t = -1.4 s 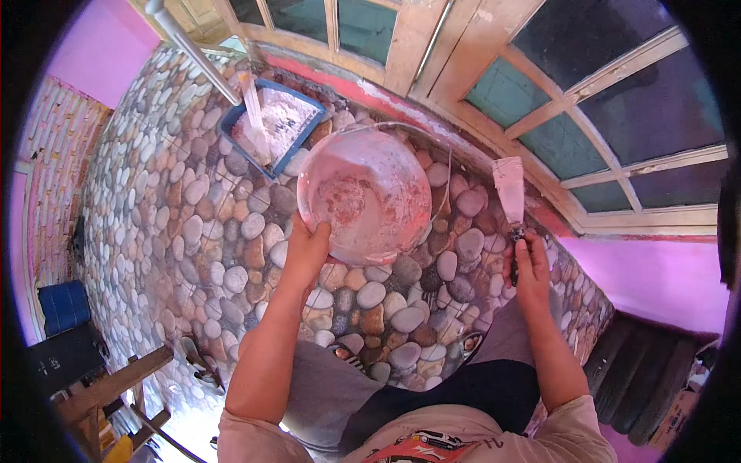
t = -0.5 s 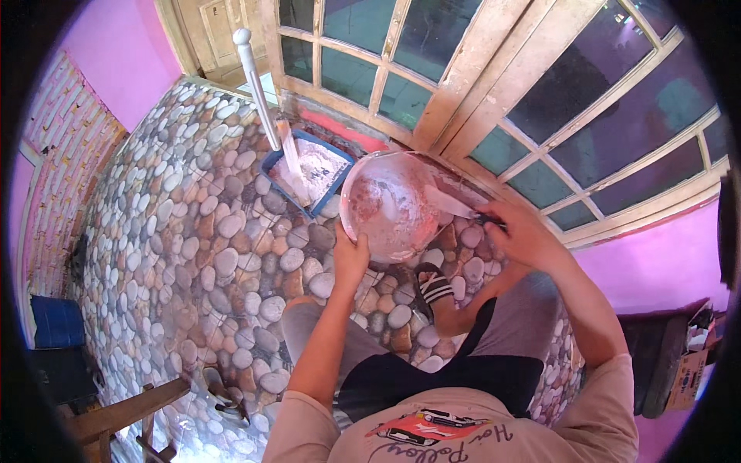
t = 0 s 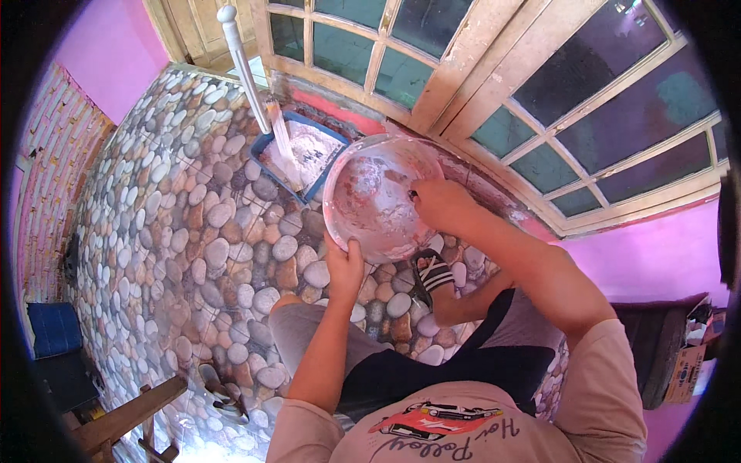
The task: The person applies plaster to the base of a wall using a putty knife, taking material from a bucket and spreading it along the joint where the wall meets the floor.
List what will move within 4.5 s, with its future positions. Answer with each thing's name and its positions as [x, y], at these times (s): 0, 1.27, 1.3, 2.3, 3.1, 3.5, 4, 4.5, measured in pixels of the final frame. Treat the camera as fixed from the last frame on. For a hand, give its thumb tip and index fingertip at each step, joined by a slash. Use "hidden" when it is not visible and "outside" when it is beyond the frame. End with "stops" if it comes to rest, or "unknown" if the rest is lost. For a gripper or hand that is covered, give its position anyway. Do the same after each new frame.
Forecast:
pink plastic bucket: [383, 198] [392, 192] [391, 193] [383, 215] stops
putty knife with black handle: [403, 191] [403, 198] [403, 197] [391, 238] [382, 236] [388, 217] stops
right hand: [419, 203]/[422, 199] [414, 212]/[417, 211] [416, 211]/[418, 210] [400, 242]/[405, 236] [387, 240]/[393, 234] [400, 230]/[400, 220] [399, 234]/[395, 227] [400, 229]/[396, 219]

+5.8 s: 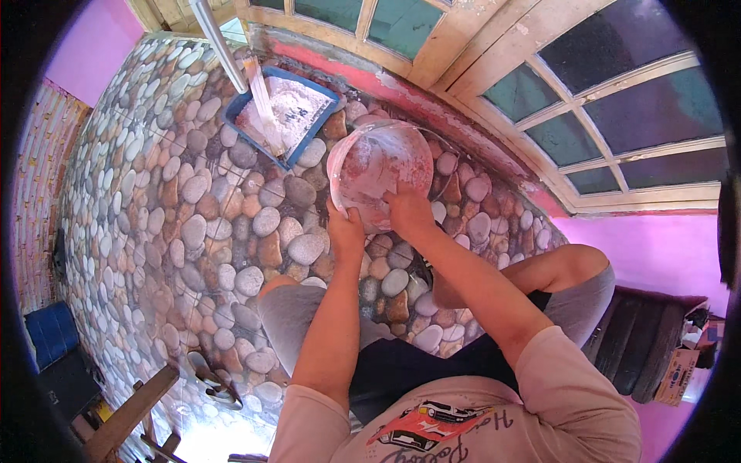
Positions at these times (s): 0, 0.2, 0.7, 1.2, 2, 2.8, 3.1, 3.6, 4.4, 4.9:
putty knife with black handle: [376, 199] [383, 190] [384, 192] [379, 200] [366, 201] [371, 192] [383, 171] [378, 155] [375, 181] [381, 186]
right hand: [394, 208]/[387, 199] [399, 205]/[396, 191] [402, 203]/[399, 191] [399, 208]/[396, 196] [381, 210]/[379, 197] [381, 201]/[380, 191] [389, 186]/[391, 174] [389, 182]/[387, 166] [385, 207]/[382, 201] [396, 196]/[394, 185]

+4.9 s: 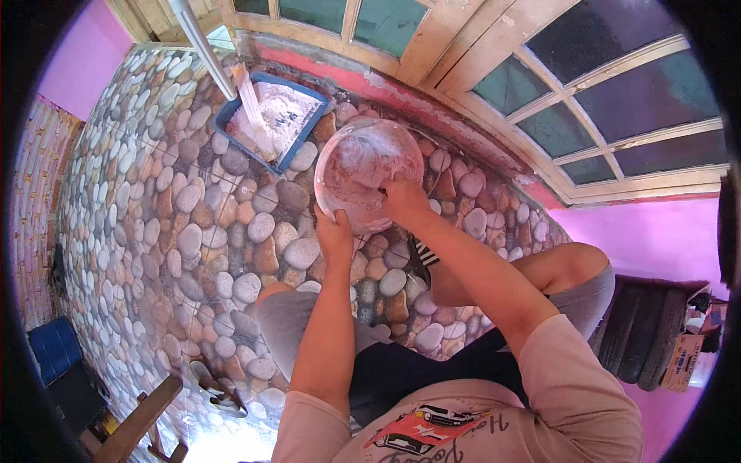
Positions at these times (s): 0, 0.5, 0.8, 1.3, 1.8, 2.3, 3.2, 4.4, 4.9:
pink plastic bucket: [368, 175] [370, 175] [375, 178] [375, 176] [374, 174] [374, 175] [372, 175] [382, 157] [348, 164]
putty knife with black handle: [373, 186] [379, 180] [377, 189] [383, 187] [384, 185] [387, 184] [380, 189] [432, 152] [383, 165]
left hand: [338, 211]/[321, 200] [340, 211]/[323, 198] [341, 210]/[325, 197] [344, 208]/[325, 192] [345, 207]/[328, 193] [346, 208]/[327, 193] [344, 208]/[324, 197] [365, 187]/[347, 187] [330, 198]/[317, 197]
right hand: [389, 196]/[385, 185] [391, 195]/[392, 180] [395, 210]/[394, 195] [399, 207]/[401, 194] [401, 206]/[404, 189] [400, 194]/[405, 185] [390, 196]/[396, 195] [448, 167]/[454, 163] [412, 170]/[415, 181]

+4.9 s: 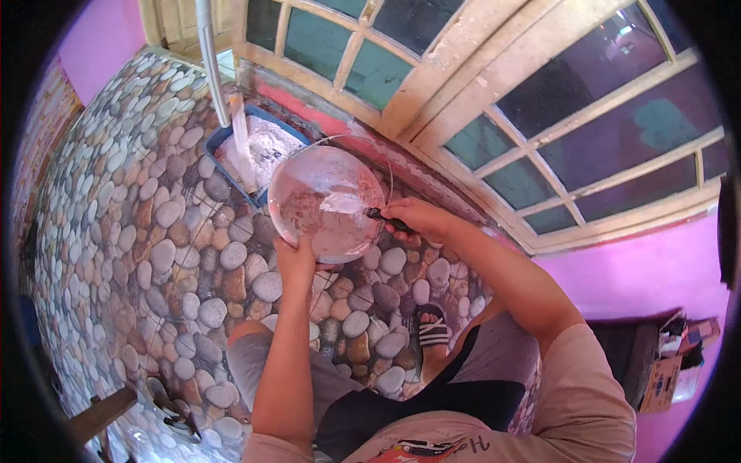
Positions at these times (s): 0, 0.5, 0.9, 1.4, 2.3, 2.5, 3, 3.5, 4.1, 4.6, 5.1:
pink plastic bucket: [326, 204] [319, 195] [289, 191] [244, 192] [252, 192] [255, 195] [256, 194] [258, 194] stops
putty knife with black handle: [359, 208] [377, 184] [438, 157] [433, 180] [433, 171] [426, 174] [427, 173] [421, 171] [421, 169] [429, 181] [435, 193]
left hand: [307, 234]/[294, 232] [304, 231]/[292, 229] [276, 230]/[271, 224] [239, 234]/[233, 226] [243, 237]/[236, 229] [244, 237]/[238, 228] [244, 236]/[236, 229] [246, 235]/[239, 229] [250, 236]/[245, 230] stops
right hand: [384, 215]/[387, 226] [410, 189]/[405, 194] [465, 159]/[460, 168] [450, 185]/[455, 178] [448, 176]/[449, 167] [438, 177]/[439, 168] [442, 178]/[442, 172] [433, 177]/[433, 168] [434, 173]/[433, 164] [439, 189]/[441, 179] [444, 205]/[447, 200]

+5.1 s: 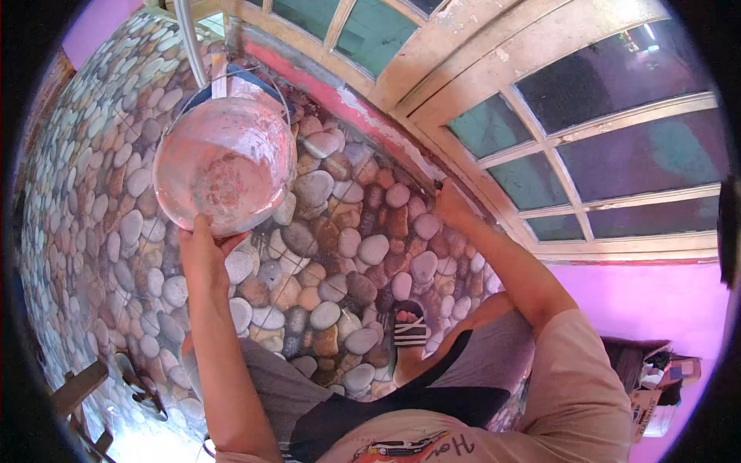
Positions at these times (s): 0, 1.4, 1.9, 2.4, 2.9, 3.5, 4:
pink plastic bucket: [223, 167] [214, 166] [221, 164] [198, 164] [191, 160] [167, 180] [179, 172]
putty knife with black handle: [432, 178] [426, 160] [426, 163] [389, 135] [394, 138] [391, 138] [388, 146]
left hand: [208, 214]/[206, 203] [199, 215]/[194, 206] [203, 213]/[200, 204] [188, 216]/[184, 205] [177, 218]/[181, 207] [159, 231]/[163, 222] [170, 223]/[177, 214]
right hand: [439, 193]/[444, 187] [436, 167]/[441, 156] [438, 174]/[444, 164] [399, 147]/[407, 139] [404, 148]/[414, 141] [403, 148]/[411, 142] [390, 167]/[401, 153]

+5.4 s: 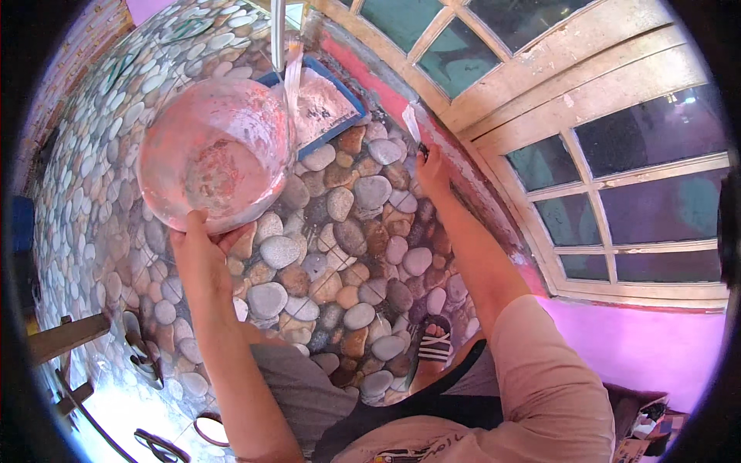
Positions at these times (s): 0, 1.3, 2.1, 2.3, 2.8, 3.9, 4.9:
pink plastic bucket: [217, 156] [252, 153] [243, 156] [251, 153] [245, 157] [252, 156] [259, 155]
putty knife with black handle: [416, 133] [420, 124] [418, 125] [417, 126] [419, 121] [422, 121] [427, 116]
left hand: [203, 208]/[205, 199] [227, 206]/[227, 196] [223, 208]/[217, 195] [228, 206]/[222, 196] [223, 211]/[218, 200] [225, 211]/[220, 199] [231, 210]/[227, 200]
right hand: [421, 154]/[431, 146] [425, 137]/[420, 144] [421, 139]/[417, 149] [421, 141]/[417, 153] [424, 132]/[414, 142] [415, 138]/[429, 130] [428, 137]/[429, 146]

